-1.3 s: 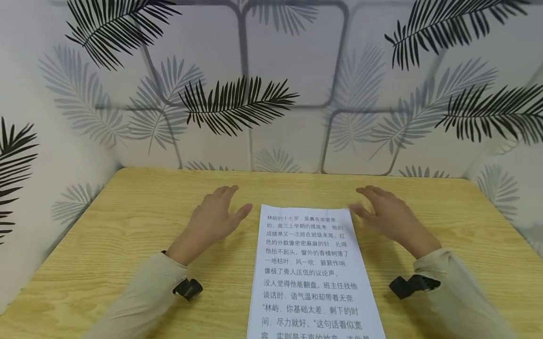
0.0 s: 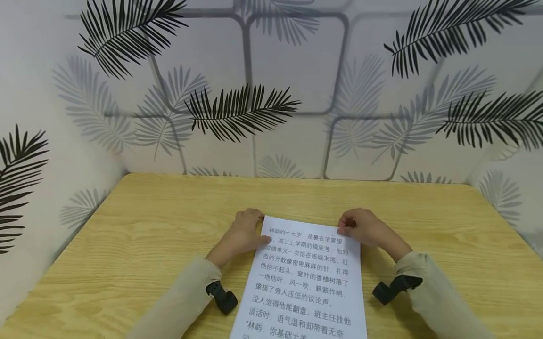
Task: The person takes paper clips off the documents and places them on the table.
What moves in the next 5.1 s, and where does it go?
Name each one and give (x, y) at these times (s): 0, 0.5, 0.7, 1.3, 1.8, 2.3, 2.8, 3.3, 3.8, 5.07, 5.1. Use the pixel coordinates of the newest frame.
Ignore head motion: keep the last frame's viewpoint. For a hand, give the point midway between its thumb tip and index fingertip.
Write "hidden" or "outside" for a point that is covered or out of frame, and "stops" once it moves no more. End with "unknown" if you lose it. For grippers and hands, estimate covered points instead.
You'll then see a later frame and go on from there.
stack of printed white paper sheets: (304, 294) (311, 281) (304, 262) (326, 252) (320, 251) (313, 259) (311, 253) (309, 248) (303, 241) (296, 236) (296, 236)
small paper clip: hidden hidden hidden (367, 168) hidden hidden hidden (381, 158) (395, 152) (380, 212) (380, 212)
left hand: (270, 223) (267, 210) (260, 200) (276, 192) (273, 190) (274, 197) (267, 192) (258, 186) (249, 178) (242, 174) (242, 174)
right hand: (336, 226) (339, 196) (337, 182) (376, 153) (355, 162) (361, 179) (358, 175) (374, 157) (384, 160) (373, 209) (373, 209)

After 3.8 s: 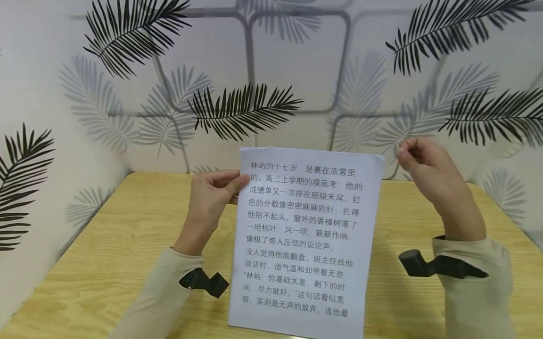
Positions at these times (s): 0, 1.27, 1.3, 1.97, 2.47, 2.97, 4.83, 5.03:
stack of printed white paper sheets: (305, 238) (298, 234) (298, 234) (298, 237) (297, 241) (297, 246) (293, 266) (294, 264)
small paper clip: (396, 149) (382, 211) (382, 211) hidden hidden hidden (389, 221) hidden
small paper clip: hidden hidden hidden hidden hidden (278, 157) hidden (390, 226)
left hand: (251, 176) (244, 172) (244, 172) (246, 173) (251, 175) (254, 180) (254, 231) (255, 231)
right hand: (386, 157) (375, 208) (375, 208) unknown

